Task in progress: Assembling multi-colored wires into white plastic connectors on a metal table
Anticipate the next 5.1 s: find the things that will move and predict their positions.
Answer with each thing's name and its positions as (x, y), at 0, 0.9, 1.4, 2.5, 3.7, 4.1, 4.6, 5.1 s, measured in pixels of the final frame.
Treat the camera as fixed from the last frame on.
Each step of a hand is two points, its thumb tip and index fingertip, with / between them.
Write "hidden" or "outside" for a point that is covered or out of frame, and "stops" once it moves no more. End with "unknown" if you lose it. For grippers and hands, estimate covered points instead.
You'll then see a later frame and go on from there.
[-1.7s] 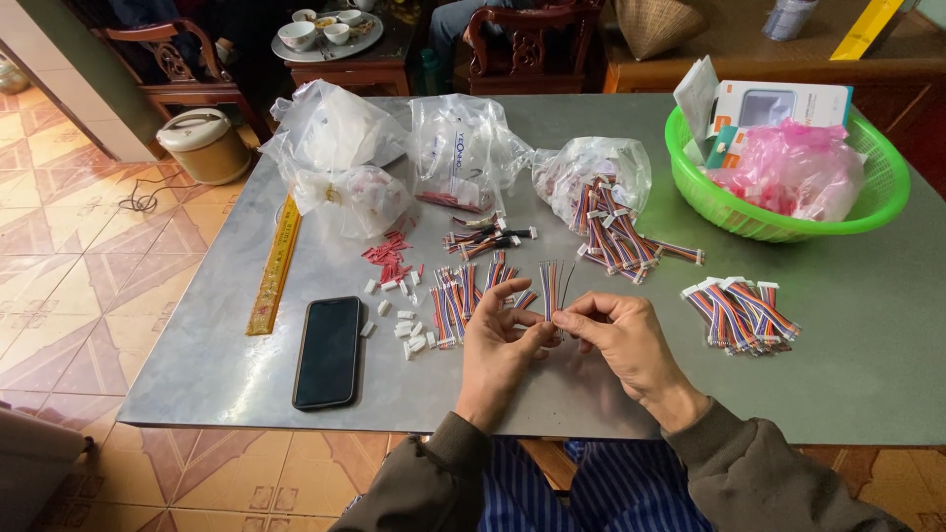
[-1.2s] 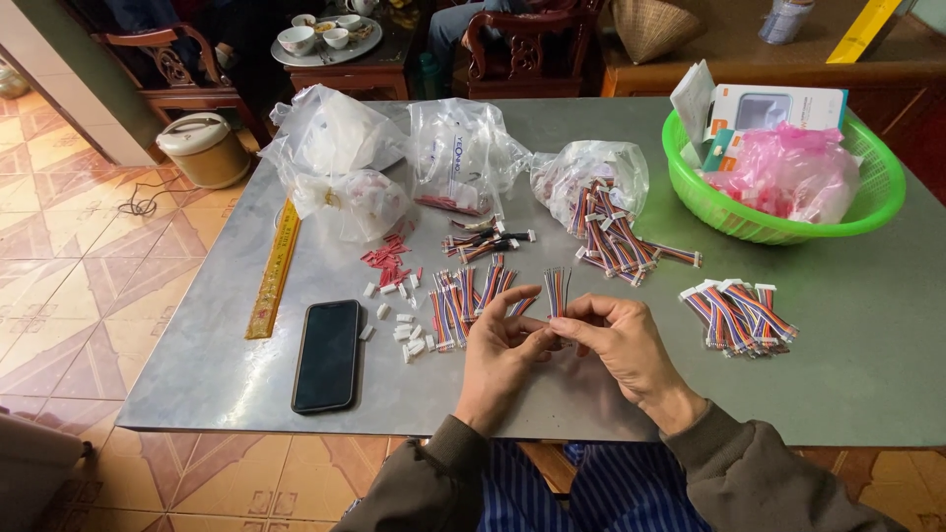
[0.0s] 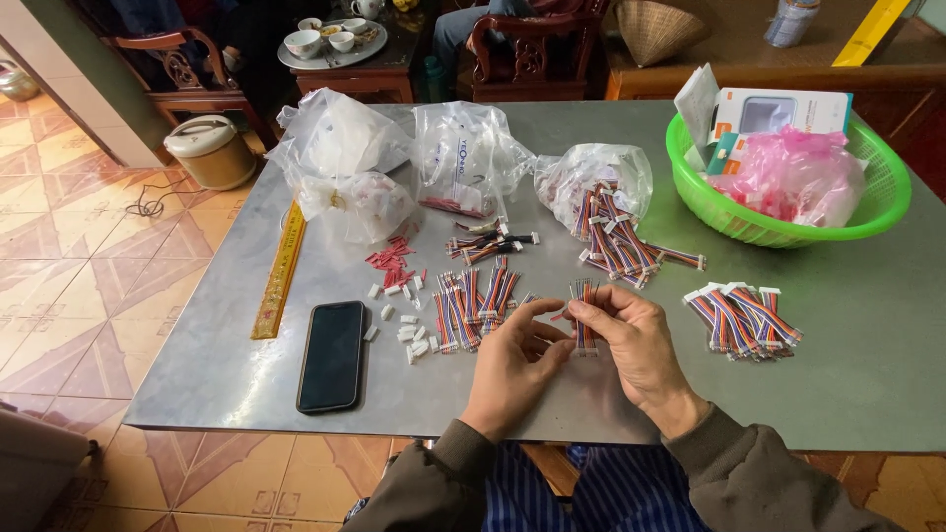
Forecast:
white plastic connector: (433, 343) hidden hidden (538, 308) (552, 313) stops
left hand: (570, 344)/(561, 302) (439, 344)/(436, 336) (440, 324)/(439, 323) (535, 317)/(535, 297) (549, 321)/(553, 299) stops
right hand: (573, 302)/(574, 309) (563, 307)/(567, 313) (561, 306)/(566, 313) (570, 314)/(573, 309) (567, 331)/(570, 322) stops

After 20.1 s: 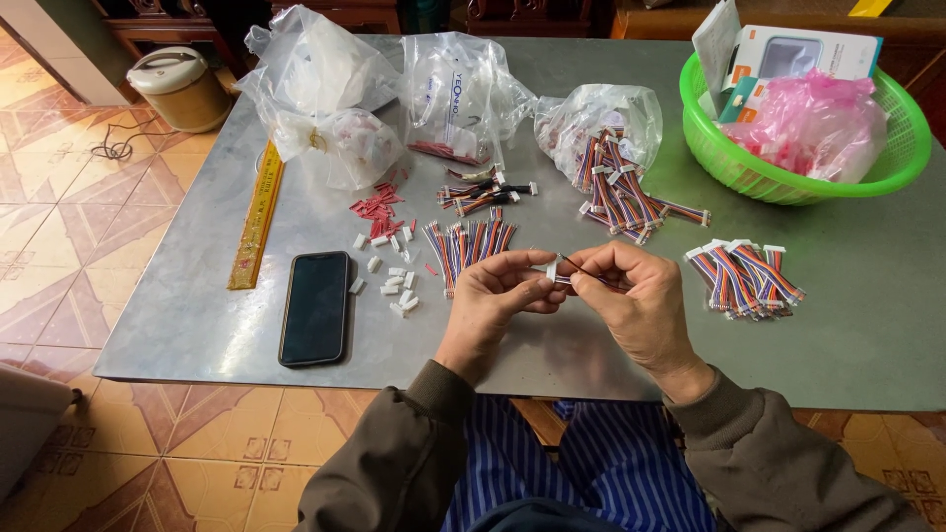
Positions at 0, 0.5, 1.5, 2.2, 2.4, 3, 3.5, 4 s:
right hand: (573, 278)/(575, 283) (568, 274)/(568, 280) (565, 273)/(569, 282) (567, 274)/(567, 281) (559, 275)/(561, 281) stops

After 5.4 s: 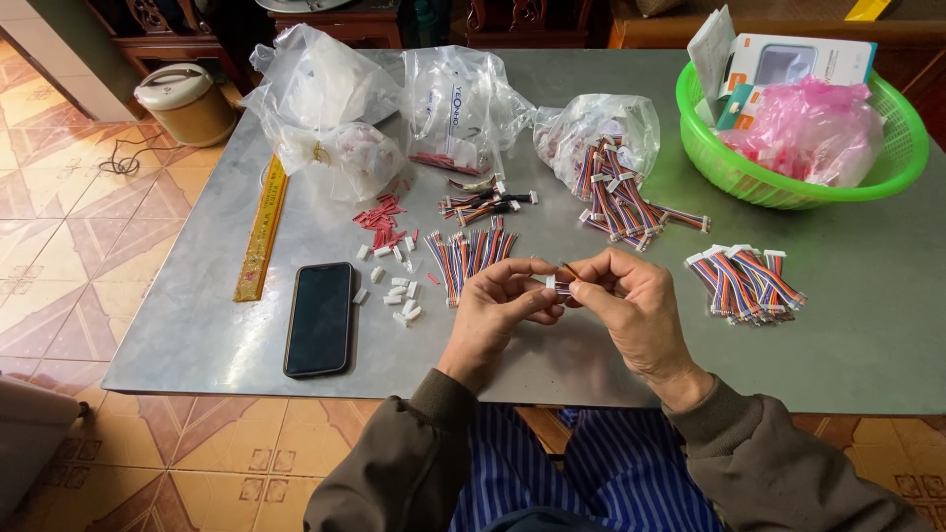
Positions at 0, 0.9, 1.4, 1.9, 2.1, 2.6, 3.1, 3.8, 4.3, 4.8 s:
right hand: (569, 284)/(572, 286) (573, 290)/(577, 291) (570, 291)/(576, 291) (565, 284)/(571, 286) (561, 285)/(568, 286) (565, 288)/(567, 287) (559, 291)/(566, 290) (550, 291)/(551, 291) (553, 286)/(555, 292) (561, 279)/(566, 288)

